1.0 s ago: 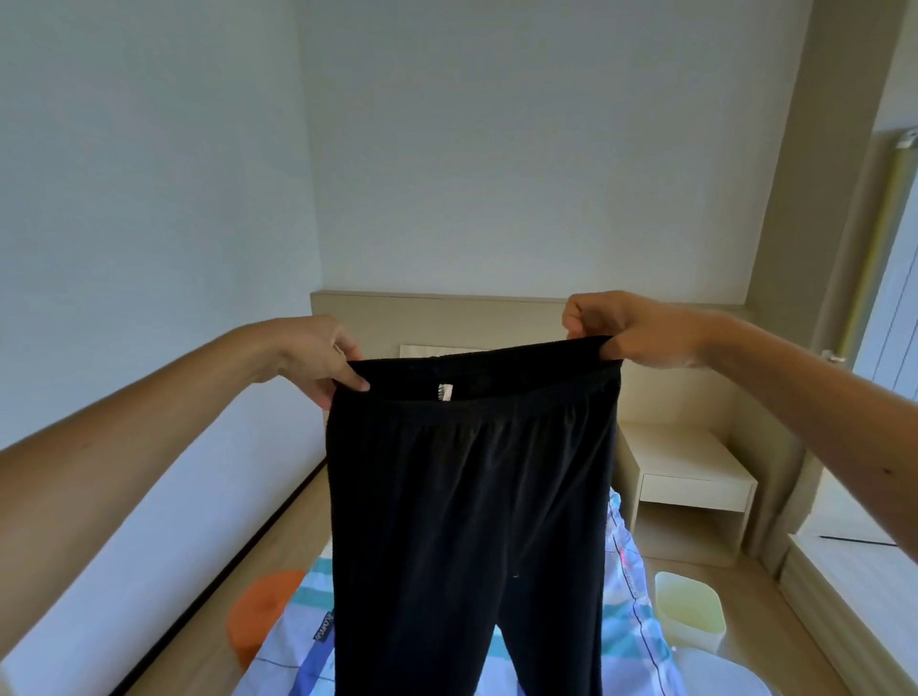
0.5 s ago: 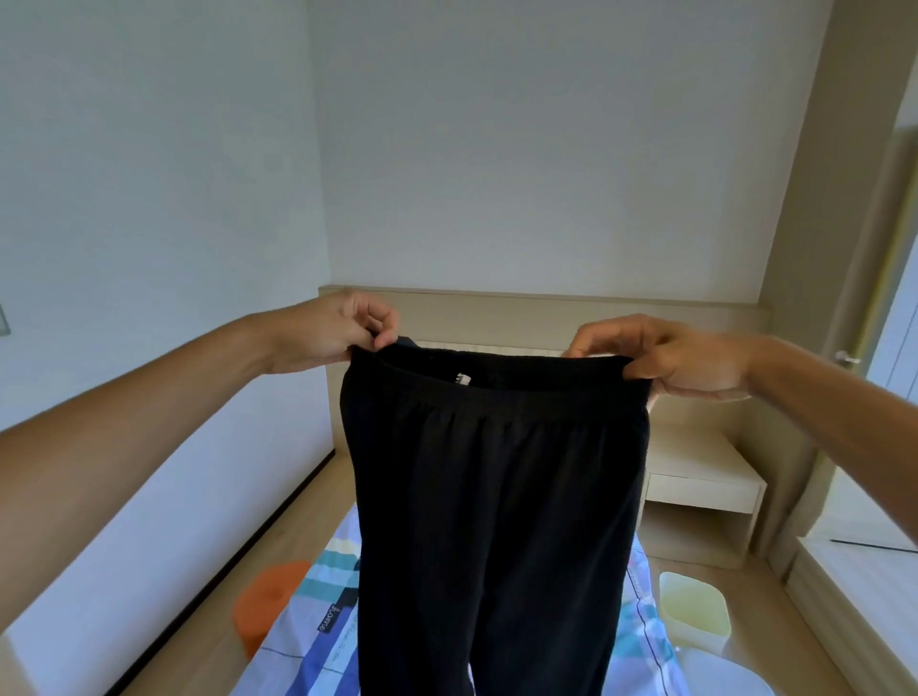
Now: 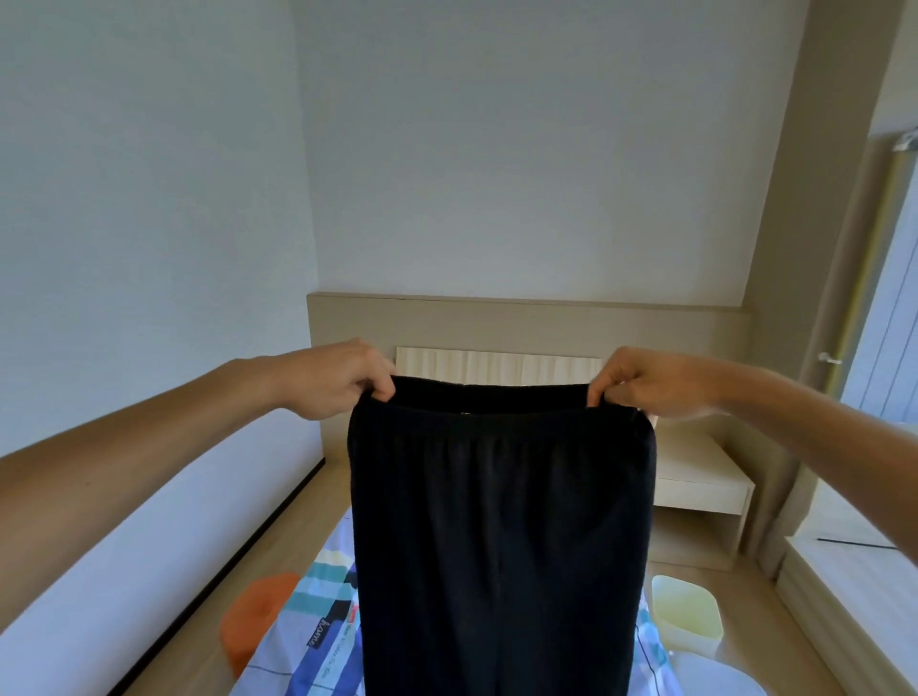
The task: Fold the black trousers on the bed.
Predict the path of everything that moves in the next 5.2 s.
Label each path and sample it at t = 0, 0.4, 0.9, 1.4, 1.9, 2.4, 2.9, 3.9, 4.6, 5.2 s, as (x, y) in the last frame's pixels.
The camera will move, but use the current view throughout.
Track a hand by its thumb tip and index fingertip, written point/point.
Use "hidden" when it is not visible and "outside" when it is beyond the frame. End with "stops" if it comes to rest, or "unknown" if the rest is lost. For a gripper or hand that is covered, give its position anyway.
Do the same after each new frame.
black trousers: (502, 542) (490, 539) (461, 533) (420, 530) (405, 478) (424, 372) (416, 692) outside outside outside
left hand: (344, 385)/(353, 402) (403, 390)/(346, 372) (477, 307)/(468, 321) (379, 379)/(401, 332) (377, 361)/(383, 346) (385, 231)/(390, 214) (348, 688)/(361, 661) (433, 677)/(430, 631) outside outside
right hand: (609, 398)/(594, 432) (594, 388)/(609, 396) (476, 323)/(472, 331) (453, 406)/(435, 371) (432, 362)/(430, 352) (452, 229)/(452, 211) (443, 666)/(436, 636) (476, 689)/(488, 637) outside outside

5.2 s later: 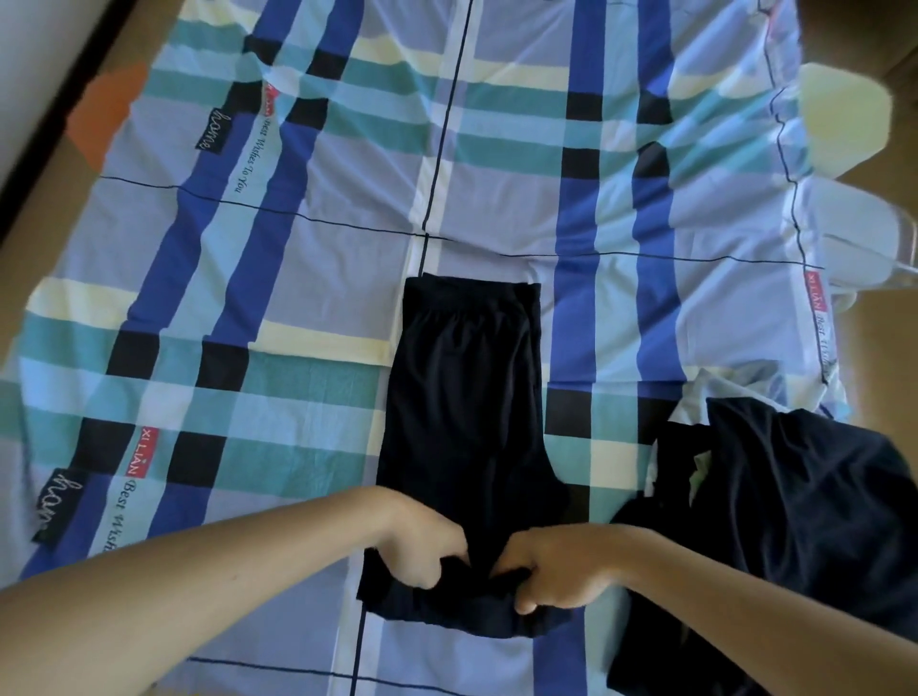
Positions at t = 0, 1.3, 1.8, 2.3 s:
black trousers: (470, 452) (480, 389) outside (883, 619)
left hand: (424, 560)/(451, 589) (456, 392)/(434, 306) (914, 469)/outside (818, 613)/(837, 497)
right hand: (525, 597)/(513, 609) (498, 399)/(524, 312) outside (912, 639)/outside

